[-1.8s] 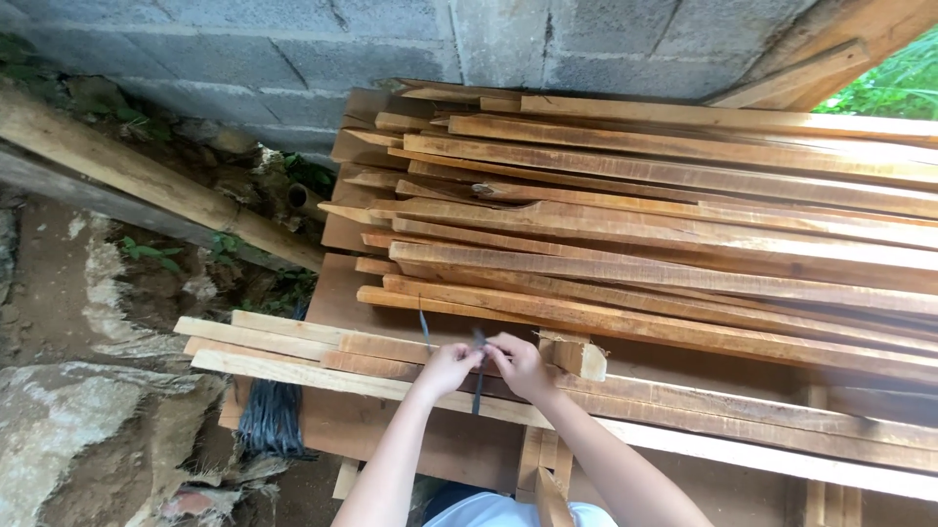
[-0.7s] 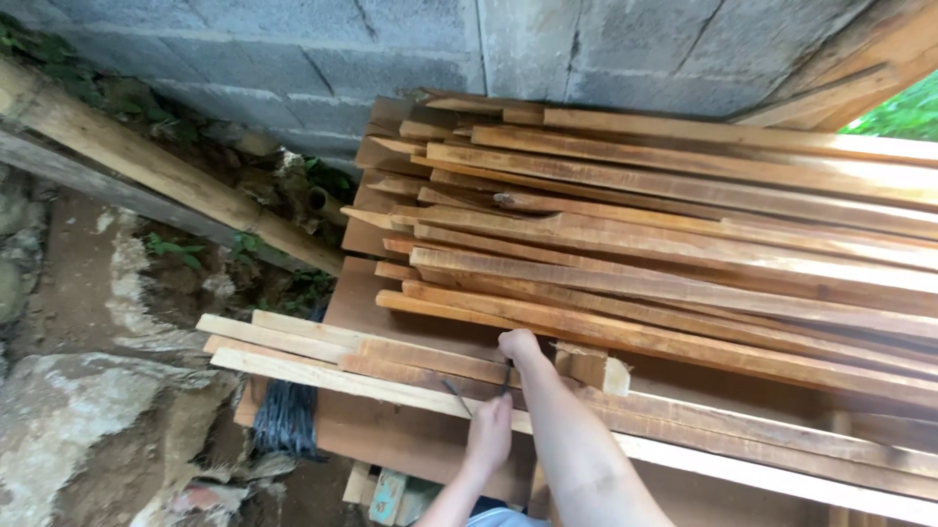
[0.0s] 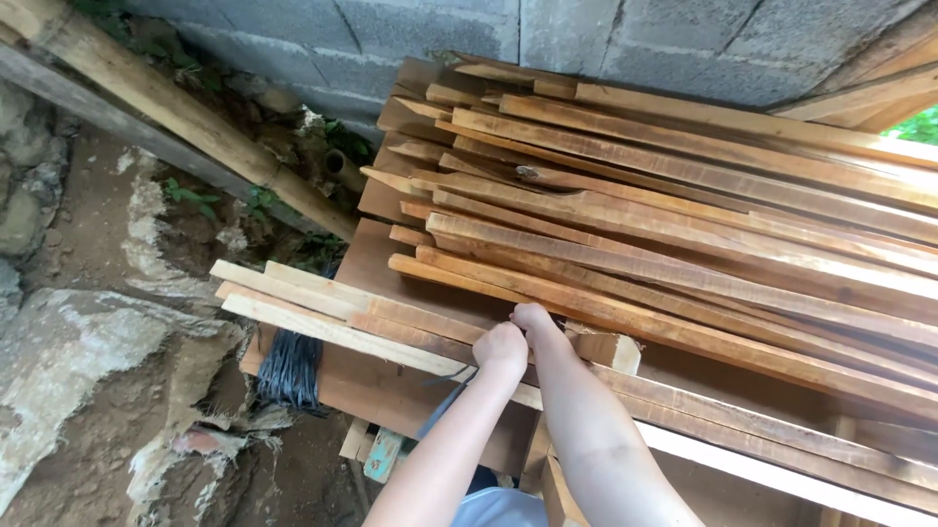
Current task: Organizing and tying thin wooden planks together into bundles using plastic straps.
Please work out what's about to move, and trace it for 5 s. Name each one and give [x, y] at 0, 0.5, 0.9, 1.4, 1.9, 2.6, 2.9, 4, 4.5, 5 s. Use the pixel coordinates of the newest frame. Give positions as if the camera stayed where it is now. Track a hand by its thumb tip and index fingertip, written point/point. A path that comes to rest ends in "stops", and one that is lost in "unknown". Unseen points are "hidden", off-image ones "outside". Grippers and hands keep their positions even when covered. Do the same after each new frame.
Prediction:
dark plastic strap: [506, 344] [508, 342] [510, 346] [503, 358] [506, 349] [494, 328] [506, 349] [503, 334] [504, 338] [506, 349]
left hand: [512, 332]/[513, 344] [517, 341]/[503, 362] [505, 351]/[500, 363] [506, 356]/[501, 362] [494, 358]/[504, 360] [498, 286]/[499, 293] [510, 288]/[510, 283] [500, 335]/[501, 334] [500, 336]/[500, 334] [490, 327]/[487, 328]
right hand: [520, 314]/[511, 321] [515, 304]/[507, 312] [515, 316]/[505, 327] [505, 318]/[501, 321] [514, 324]/[505, 331] [499, 325]/[498, 336] [507, 326]/[504, 340] [510, 337]/[502, 331] [512, 343]/[503, 335] [529, 365]/[523, 363]

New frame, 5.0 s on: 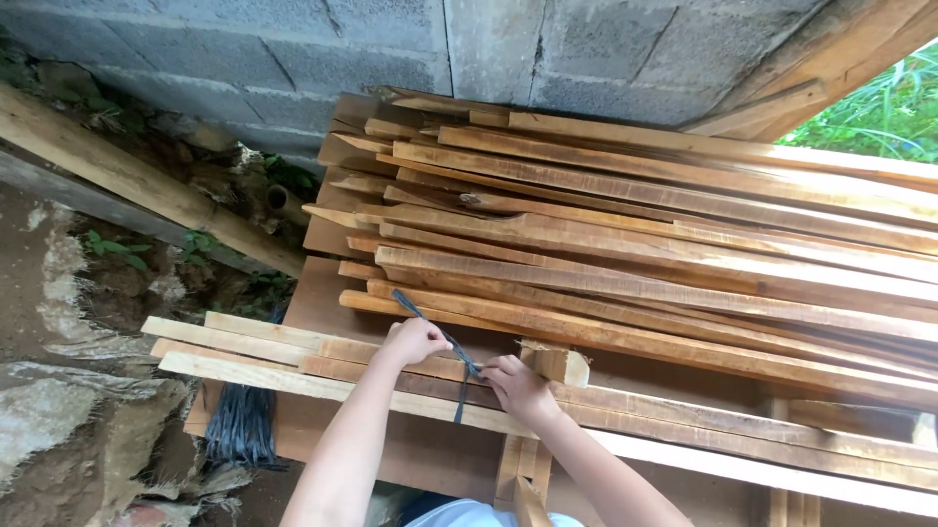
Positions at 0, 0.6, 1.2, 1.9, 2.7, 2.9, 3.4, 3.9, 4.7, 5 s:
left hand: [449, 346]/[447, 348] [458, 325]/[463, 333] [458, 323]/[461, 328] [475, 332]/[475, 333] [477, 354]/[471, 353] [476, 353]/[471, 354] [444, 424]/[462, 358] [445, 420]/[461, 360] [424, 449]/[422, 417] [313, 431]/[308, 416]
right hand: [491, 379]/[485, 378] [469, 377]/[475, 381] [475, 397]/[485, 394] [482, 330]/[474, 342] [482, 314]/[472, 326] [479, 315]/[469, 327] [501, 435]/[497, 362] [501, 437]/[496, 367] [483, 419]/[492, 351] [391, 430]/[408, 396]

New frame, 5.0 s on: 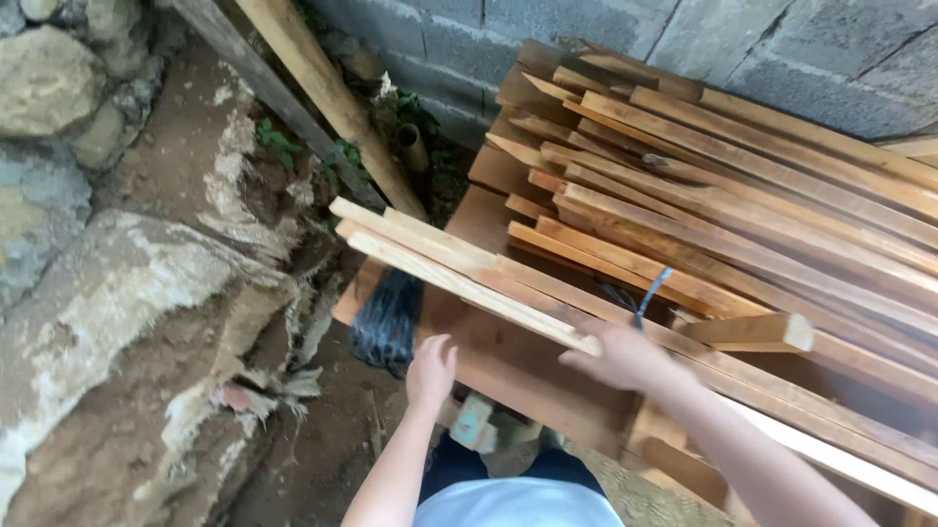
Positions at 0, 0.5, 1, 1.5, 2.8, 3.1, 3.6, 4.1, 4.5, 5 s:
thin dark plastic strap: hidden [418, 338] [456, 323] [597, 340] [856, 430] [845, 432] [840, 434] [844, 436] [882, 427] [889, 464]
left hand: [455, 352]/[451, 338] [415, 346]/[417, 342] [444, 347]/[442, 349] [632, 376]/[629, 374] [817, 471]/[849, 399] [807, 469]/[831, 401] [807, 468]/[826, 399] [808, 471]/[833, 401] [850, 426]/[851, 417] [855, 460]/[842, 443]
right hand: [567, 361]/[578, 337] [425, 332]/[431, 335] [470, 324]/[469, 328] [670, 376]/[668, 380] [886, 462]/[899, 438] [890, 462]/[914, 435] [890, 461]/[912, 433] [892, 463]/[913, 436] [919, 469]/[909, 445] [912, 506]/outside

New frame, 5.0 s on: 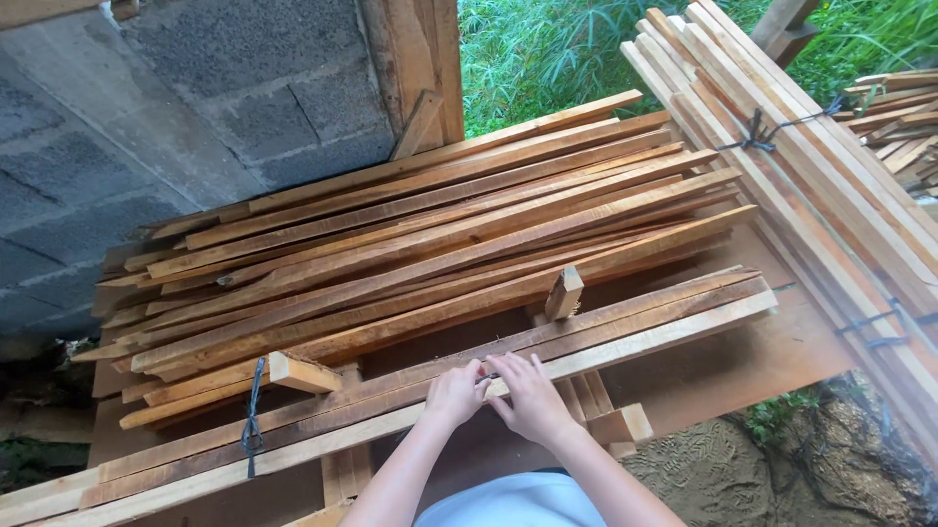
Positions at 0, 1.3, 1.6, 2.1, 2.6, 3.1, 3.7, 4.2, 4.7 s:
thin dark plastic strap: [485, 375] [504, 417] [505, 427] [518, 428] [497, 331] [499, 326] [513, 345] [509, 341] [502, 321]
left hand: [485, 382]/[476, 376] [488, 337]/[477, 348] [502, 337]/[484, 354] [501, 341]/[485, 357] [503, 335]/[478, 310] [500, 336]/[503, 338] [506, 338]/[508, 336] [501, 319]/[503, 319] [506, 338]/[507, 338]
right hand: [492, 401]/[488, 360] [513, 394]/[507, 388] [512, 397]/[509, 390] [518, 401]/[509, 403] [533, 406]/[520, 412] [537, 384]/[523, 397] [501, 309]/[495, 324] [500, 363]/[502, 354] [504, 307]/[497, 305]

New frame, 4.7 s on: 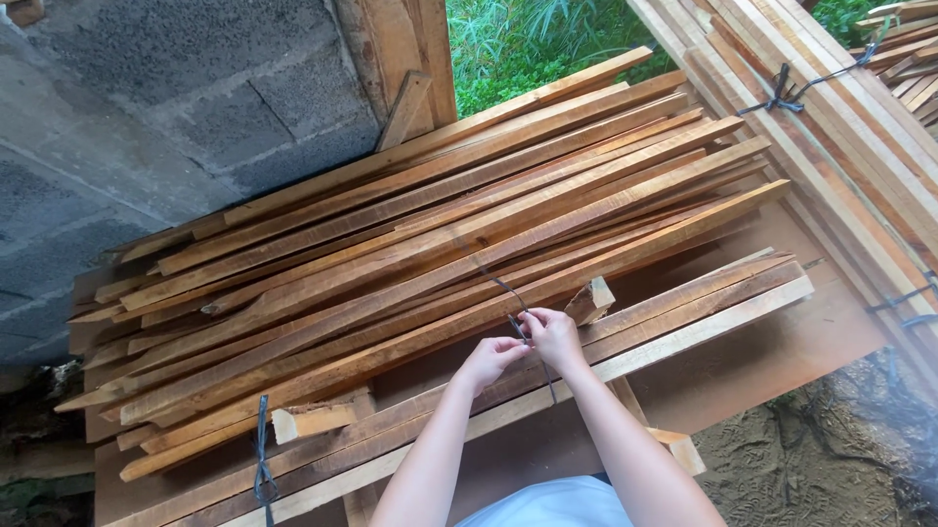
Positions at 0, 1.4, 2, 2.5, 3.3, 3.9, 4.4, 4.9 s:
left hand: [529, 351]/[529, 349] [522, 336]/[522, 342] [524, 348]/[525, 346] [519, 337]/[522, 343] [520, 340]/[523, 341] [520, 334]/[523, 342] [513, 326]/[515, 332] [512, 326]/[513, 332]
right hand: [524, 319]/[516, 317] [525, 347]/[518, 345] [530, 339]/[526, 341] [535, 333]/[525, 340] [527, 359]/[522, 353] [534, 351]/[534, 361] [533, 372]/[539, 379] [532, 374]/[540, 380]

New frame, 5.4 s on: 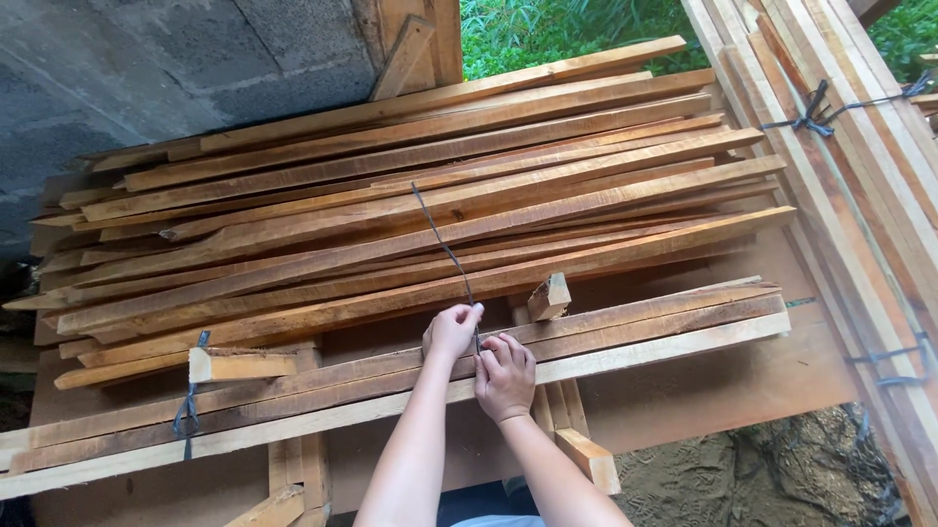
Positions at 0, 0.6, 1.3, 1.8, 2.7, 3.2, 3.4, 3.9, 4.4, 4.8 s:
thin dark plastic strap: [475, 329] [475, 324] [478, 328] [481, 332] [482, 338] [487, 329] [476, 310] [477, 323] stops
left hand: [478, 310]/[478, 320] [473, 318]/[482, 328] [472, 310]/[481, 320] [483, 336]/[482, 337] [478, 312]/[484, 322] [472, 307]/[482, 319] [465, 301]/[475, 314] [475, 312]/[479, 309] [475, 337]/[477, 331] [476, 335]/[478, 333]
right hand: [474, 354]/[482, 362] [477, 358]/[481, 354] [479, 358]/[477, 356] [478, 364]/[477, 366] [479, 356]/[480, 360] [481, 334]/[470, 342] [476, 322]/[477, 316] [473, 329]/[469, 330] [480, 328]/[477, 329] [484, 335]/[479, 331]

